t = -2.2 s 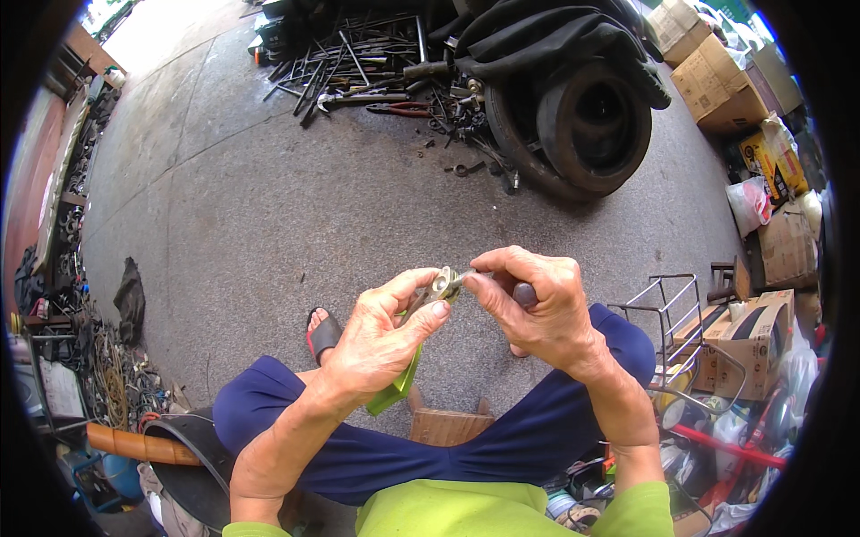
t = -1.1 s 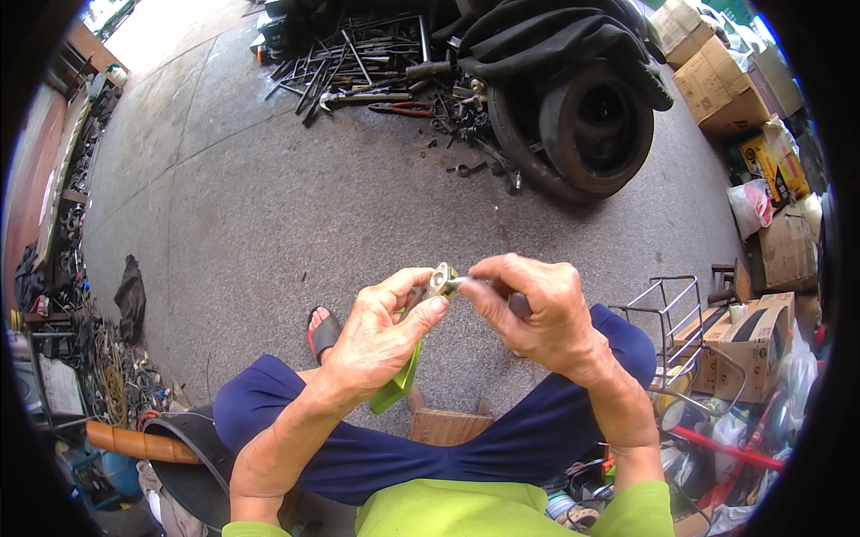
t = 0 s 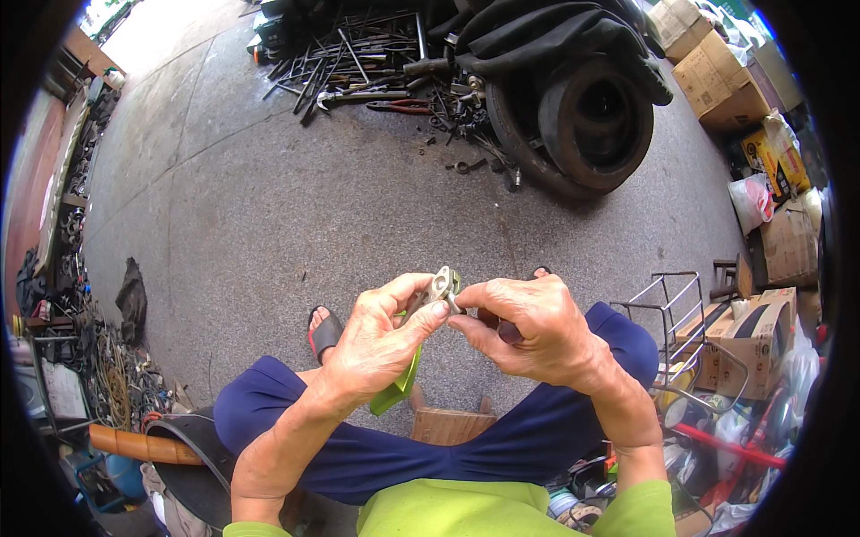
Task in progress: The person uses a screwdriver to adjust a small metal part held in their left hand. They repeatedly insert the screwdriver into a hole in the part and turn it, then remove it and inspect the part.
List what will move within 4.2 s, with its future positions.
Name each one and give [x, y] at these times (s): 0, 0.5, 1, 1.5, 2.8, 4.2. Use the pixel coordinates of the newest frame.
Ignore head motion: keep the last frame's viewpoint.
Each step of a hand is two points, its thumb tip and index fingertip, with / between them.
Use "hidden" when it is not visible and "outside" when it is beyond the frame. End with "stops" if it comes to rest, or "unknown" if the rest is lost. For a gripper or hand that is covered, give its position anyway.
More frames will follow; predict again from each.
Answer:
red-handled screwdriver: [508, 329] [526, 300] [510, 327] [529, 293] stops
right hand: [460, 324]/[470, 305] [477, 287]/[488, 273] [460, 324]/[466, 300] [480, 290]/[493, 270] [480, 282]/[492, 258] [472, 292]/[486, 265]

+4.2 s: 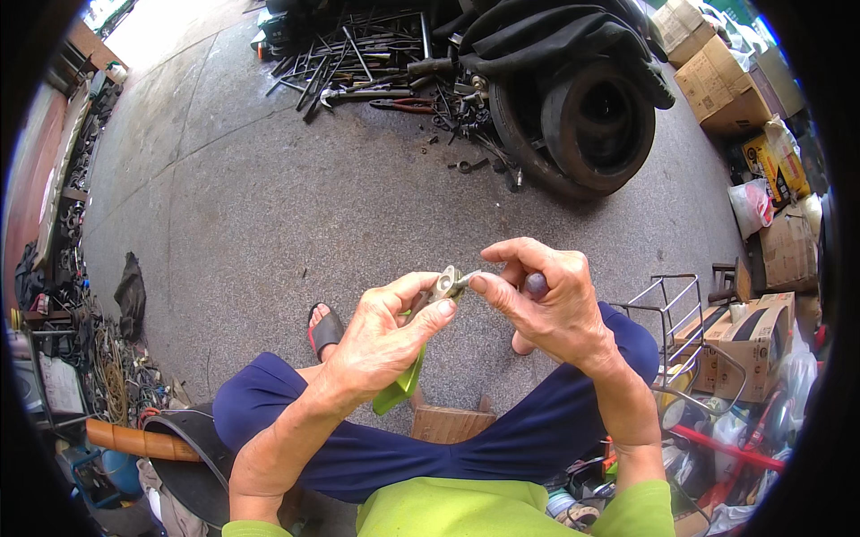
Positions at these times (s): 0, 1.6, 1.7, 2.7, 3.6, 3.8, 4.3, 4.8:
red-handled screwdriver: [535, 285] [523, 305] [530, 297] [535, 290] [527, 313] [540, 287] [523, 318] [550, 282]
left hand: [455, 307]/[458, 288] [447, 302]/[451, 286] [448, 303]/[452, 287] [455, 309]/[453, 280] [452, 300]/[451, 271] [454, 304]/[453, 275] [450, 301]/[450, 275] [446, 296]/[445, 272]
right hand: [477, 288]/[491, 262] [469, 303]/[474, 285] [473, 296]/[479, 280] [484, 287]/[493, 280] [470, 317]/[476, 302] [484, 289]/[490, 280] [468, 326]/[475, 314] [495, 268]/[503, 271]

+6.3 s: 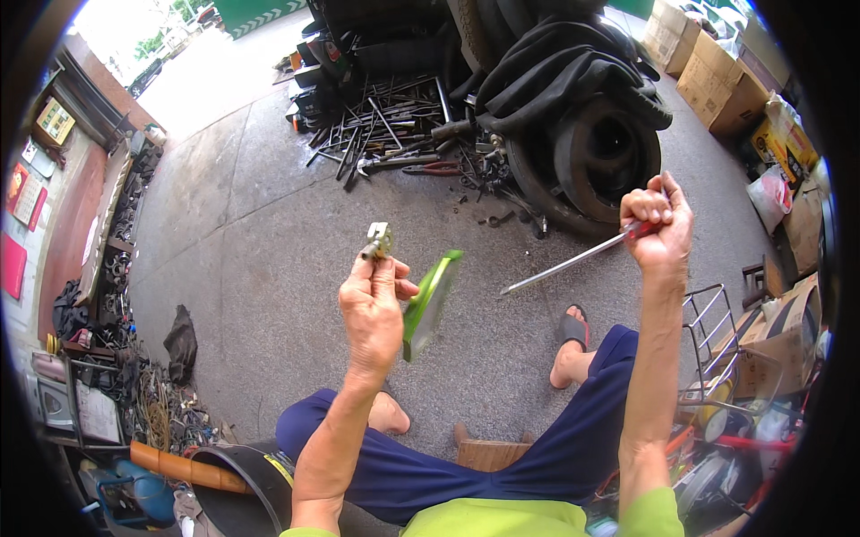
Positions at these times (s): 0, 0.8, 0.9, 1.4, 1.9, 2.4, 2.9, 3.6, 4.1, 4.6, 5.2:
green side mirror with metal pivot bracket: [426, 303] [489, 387] [490, 389] [488, 391] [483, 385] [460, 359] [461, 358] [461, 363] [456, 366] [453, 363] [439, 355]
red-handled screwdriver: [621, 238] [622, 280] [620, 281] [605, 277] [581, 282] [550, 269] [567, 258] [548, 256] [563, 257] [553, 250] [569, 251]
left hand: [391, 260]/[400, 247] [479, 306]/[493, 300] [483, 309]/[498, 303] [481, 309]/[498, 307] [469, 305]/[485, 303] [431, 283]/[447, 288] [427, 283]/[444, 284] [427, 284]/[447, 285] [426, 286]/[444, 284] [421, 285]/[437, 281] [423, 285]/[434, 279]
right hand: [669, 170]/[663, 182] [755, 201]/[728, 242] [752, 200]/[726, 243] [740, 196]/[706, 237] [712, 217]/[658, 170] [558, 289]/[597, 227] [591, 269]/[632, 232] [570, 264]/[608, 235] [587, 242]/[618, 216] [573, 263]/[613, 216] [616, 246]/[643, 214]

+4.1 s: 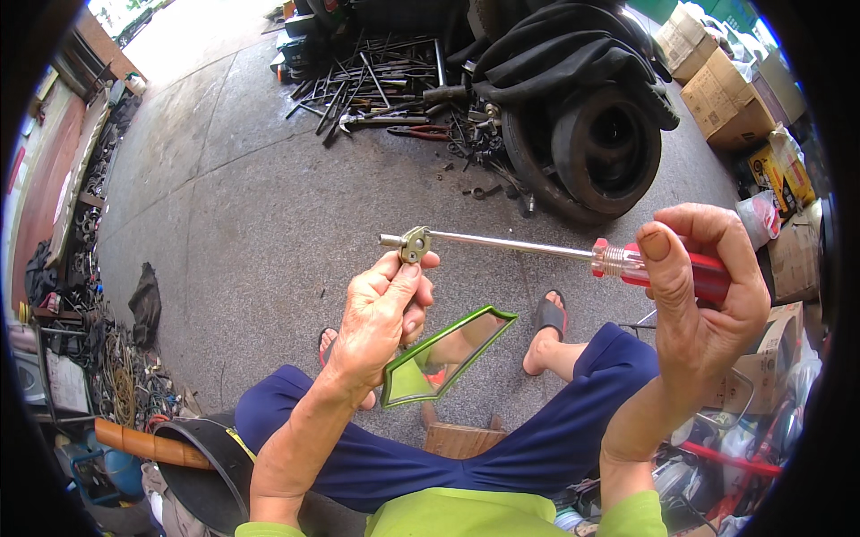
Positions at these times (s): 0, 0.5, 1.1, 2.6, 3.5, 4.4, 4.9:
green side mirror with metal pivot bracket: [442, 357] [439, 353] [425, 345] [457, 364] [463, 371] [453, 355] [452, 359]
red-handled screwdriver: [598, 256] [586, 245] [609, 251] [605, 235] [639, 274] [608, 248] [600, 270]
left hand: [415, 263]/[435, 262] [409, 260]/[428, 258] [412, 261]/[425, 254] [432, 265]/[457, 265] [423, 265]/[468, 265] [407, 256]/[444, 249] [410, 258]/[445, 248]
right hand: [634, 245]/[663, 220] [612, 267]/[657, 219] [671, 258]/[691, 224] [539, 217]/[547, 228] [752, 240]/[700, 250] [692, 217]/[697, 186] [681, 261]/[704, 228]

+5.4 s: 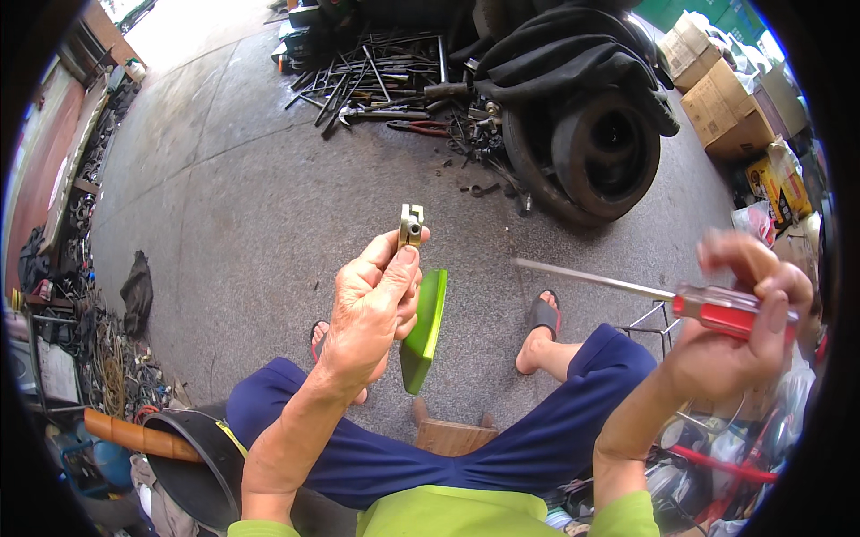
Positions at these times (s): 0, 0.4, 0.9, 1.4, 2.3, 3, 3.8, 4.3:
green side mirror with metal pivot bracket: [426, 330] [430, 339] [434, 352] [437, 352] [438, 358] [442, 365] [439, 360] [437, 359]
red-handled screwdriver: [676, 299] [500, 297] [519, 257] [501, 298] [532, 311] [539, 275] [528, 301] [537, 276]
left hand: [410, 250]/[429, 235] [436, 267]/[449, 254] [453, 284]/[465, 264] [447, 277]/[464, 266] [448, 283]/[466, 280] [455, 289]/[475, 282] [451, 283]/[469, 275] [456, 287]/[471, 275]
right hand: [773, 272]/[757, 258] [461, 282]/[469, 261] [476, 238]/[484, 223] [474, 293]/[468, 262] [466, 305]/[472, 282] [479, 259]/[489, 236] [472, 292]/[474, 272] [477, 267]/[490, 250]

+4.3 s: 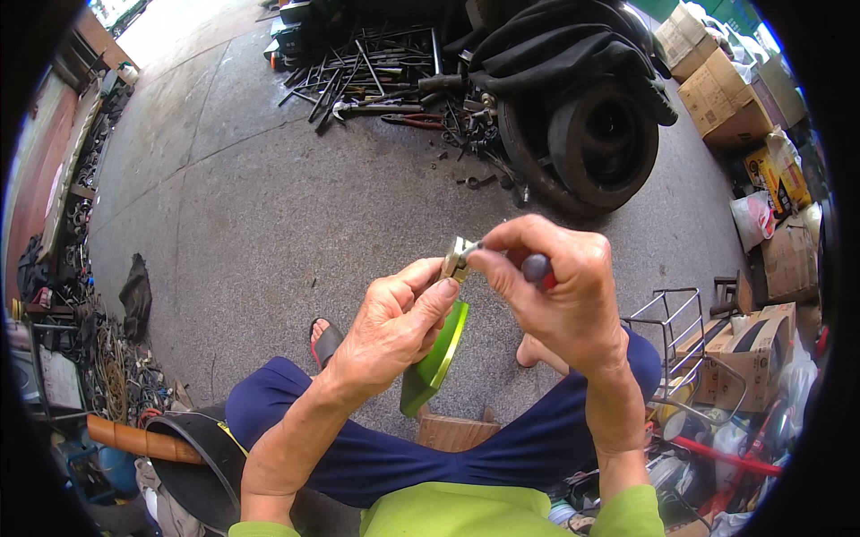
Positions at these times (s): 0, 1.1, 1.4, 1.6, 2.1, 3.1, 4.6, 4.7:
green side mirror with metal pivot bracket: [437, 357] [458, 378] [460, 373] [461, 378] [461, 381] [437, 352] [430, 362] [431, 363]
red-handled screwdriver: [539, 271] [664, 291] [686, 306] [670, 304] [658, 320] [639, 276] [528, 268] [528, 265]
left hand: [456, 283]/[471, 270] [356, 223]/[450, 296] [358, 224]/[439, 295] [365, 227]/[439, 306] [371, 227]/[442, 312] [449, 278]/[464, 270] [459, 287]/[468, 285] [462, 291]/[472, 289]
right hand: [477, 262]/[490, 245] [781, 267]/[707, 223] [810, 331]/[770, 259] [806, 322]/[763, 254] [805, 334]/[759, 275] [780, 269]/[727, 247] [482, 258]/[489, 247] [483, 256]/[489, 243]

